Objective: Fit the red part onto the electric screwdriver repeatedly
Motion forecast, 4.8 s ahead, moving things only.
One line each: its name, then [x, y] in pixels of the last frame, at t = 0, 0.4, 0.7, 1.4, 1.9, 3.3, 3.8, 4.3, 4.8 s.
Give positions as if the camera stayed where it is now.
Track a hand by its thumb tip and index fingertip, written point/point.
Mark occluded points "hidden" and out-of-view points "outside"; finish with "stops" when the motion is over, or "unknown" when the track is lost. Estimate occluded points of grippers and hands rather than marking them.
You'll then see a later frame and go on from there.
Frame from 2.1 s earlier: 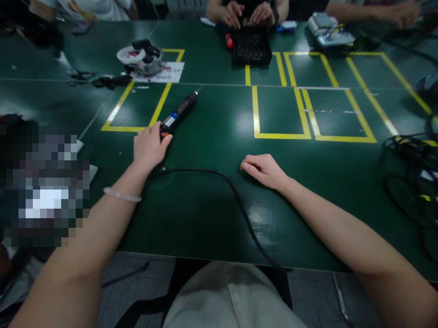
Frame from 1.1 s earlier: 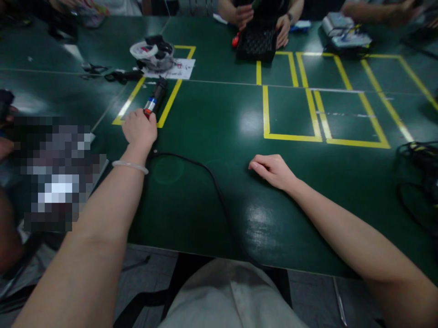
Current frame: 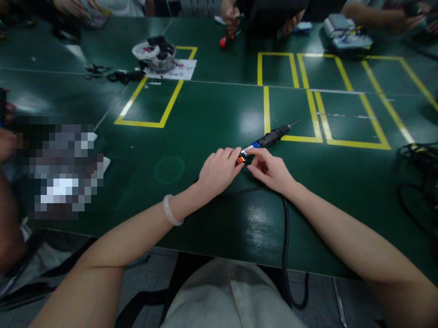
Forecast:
black and blue corded electric screwdriver: [255, 146] [263, 152] [264, 153] [264, 152] [251, 143] [165, 98] [176, 106] [240, 137] [265, 151]
small red-orange part: [240, 159] [248, 168] [250, 171] [238, 163] [231, 158] [159, 110] [165, 117] [224, 148] [252, 162]
left hand: [241, 164]/[239, 151] [246, 172]/[246, 153] [246, 178]/[245, 153] [249, 176]/[244, 153] [234, 161]/[232, 142] [165, 113]/[153, 111] [170, 119]/[163, 119] [226, 153]/[223, 142] [247, 175]/[247, 154]
right hand: [248, 168]/[244, 154] [245, 173]/[244, 169] [247, 177]/[248, 173] [248, 179]/[244, 178] [250, 171]/[251, 175] [249, 170]/[248, 174] [248, 170]/[248, 174] [248, 169]/[245, 166] [248, 166]/[251, 165]

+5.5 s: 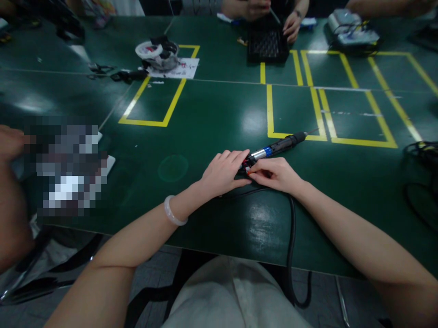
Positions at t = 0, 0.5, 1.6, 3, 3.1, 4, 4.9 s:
black and blue corded electric screwdriver: [268, 151] [269, 152] [168, 105] [182, 113] [196, 119] [257, 146] [259, 148]
small red-orange part: [252, 172] hidden hidden [174, 125] [187, 132] [250, 164] hidden
left hand: [250, 180]/[249, 152] [252, 173]/[249, 152] [168, 125]/[156, 116] [178, 130]/[172, 124] [190, 136]/[185, 129] [244, 174]/[242, 152] [244, 177]/[241, 152]
right hand: [250, 176]/[252, 177] [251, 172]/[251, 176] [253, 167]/[259, 174] [252, 166]/[257, 174] [252, 166]/[257, 174] [248, 166]/[250, 164] [246, 178]/[245, 177]

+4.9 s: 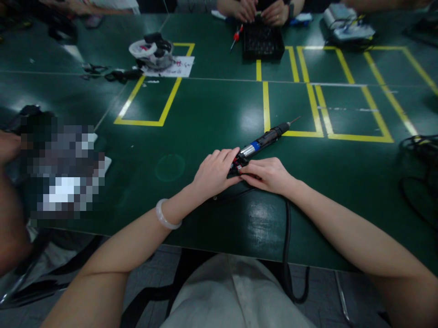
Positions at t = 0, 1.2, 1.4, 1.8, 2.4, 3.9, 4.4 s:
black and blue corded electric screwdriver: [255, 146] [215, 123] [188, 108] [162, 97] [161, 97] [260, 146] [260, 148]
small red-orange part: hidden [202, 141] [194, 136] [178, 127] [159, 115] [244, 162] [248, 168]
left hand: [242, 175]/[238, 150] [204, 143]/[199, 127] [184, 129]/[174, 116] [165, 111]/[150, 107] [169, 113]/[150, 110] [244, 166]/[242, 151] [245, 175]/[242, 152]
right hand: [243, 176]/[241, 175] [250, 164]/[248, 166] [250, 164]/[249, 167] [250, 164]/[249, 167] [249, 164]/[249, 168] [246, 165]/[244, 159] [245, 173]/[248, 169]

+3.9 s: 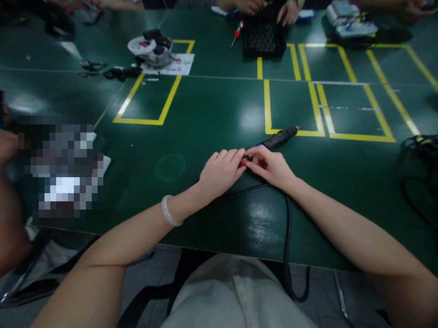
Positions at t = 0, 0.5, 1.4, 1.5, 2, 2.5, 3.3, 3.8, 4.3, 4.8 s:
black and blue corded electric screwdriver: [261, 146] [261, 148] [261, 149] [261, 148] [233, 127] [160, 97] [148, 94] [155, 98] [187, 110] [243, 137]
small red-orange part: [244, 161] [249, 167] [245, 172] [245, 171] [217, 144] [157, 113] [138, 104] [145, 108] [173, 120] [227, 150]
left hand: [244, 166]/[243, 151] [245, 175]/[243, 151] [247, 171]/[242, 150] [246, 171]/[242, 148] [220, 147]/[216, 131] [164, 109]/[148, 104] [144, 103]/[137, 111] [150, 110]/[144, 114] [179, 124]/[175, 122] [231, 154]/[228, 143]
right hand: [246, 165]/[245, 158] [245, 173]/[249, 169] [246, 174]/[246, 173] [247, 172]/[250, 173] [249, 168]/[253, 172] [249, 167]/[252, 172] [249, 166]/[251, 172] [248, 167]/[250, 172] [248, 167]/[250, 172] [250, 164]/[244, 156]

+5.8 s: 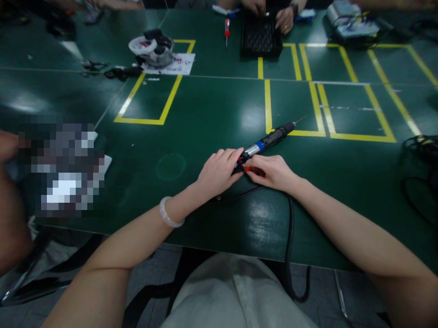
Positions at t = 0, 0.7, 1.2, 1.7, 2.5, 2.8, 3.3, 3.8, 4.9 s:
black and blue corded electric screwdriver: [260, 146] [261, 147] [257, 144] [197, 110] [149, 95] [150, 95] [177, 105] [241, 134] [260, 148]
small red-orange part: [252, 169] [243, 165] [238, 163] [188, 129] [152, 112] [141, 105] [166, 118] [225, 145] [246, 173]
left hand: [241, 171]/[243, 151] [247, 172]/[243, 149] [239, 166]/[239, 144] [195, 129]/[183, 116] [160, 114]/[140, 110] [146, 108]/[137, 112] [172, 121]/[166, 118] [227, 151]/[225, 139] [240, 173]/[243, 153]
right hand: [249, 173]/[246, 171] [247, 175]/[247, 176] [250, 172]/[247, 169] [250, 170]/[249, 171] [249, 169]/[248, 173] [248, 169]/[248, 173] [247, 169]/[247, 173] [249, 165]/[244, 161] [245, 176]/[243, 174]

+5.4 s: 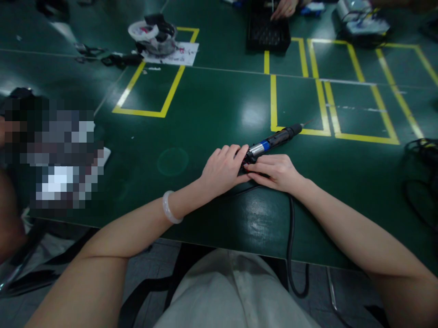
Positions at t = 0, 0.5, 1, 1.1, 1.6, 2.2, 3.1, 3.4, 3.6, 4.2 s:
black and blue corded electric screwdriver: [266, 146] [261, 143] [207, 107] [190, 99] [150, 87] [153, 88] [260, 144] stops
small red-orange part: [245, 164] [241, 160] [197, 133] [189, 128] [150, 104] [148, 100] [247, 163] [248, 164] [252, 161] [251, 164]
left hand: [252, 174]/[246, 147] [241, 162]/[240, 141] [201, 125]/[188, 113] [188, 115]/[172, 108] [155, 105]/[140, 103] [155, 100]/[143, 102] [241, 165]/[242, 152] [242, 168]/[244, 152] stops
right hand: [249, 176]/[245, 171] [256, 164]/[250, 161] [256, 162]/[251, 164] [256, 162]/[251, 164] [255, 162]/[250, 165] [254, 162]/[250, 166] [249, 169]/[245, 161] [248, 169]/[246, 166] [250, 160]/[252, 160] [248, 168]/[250, 164]

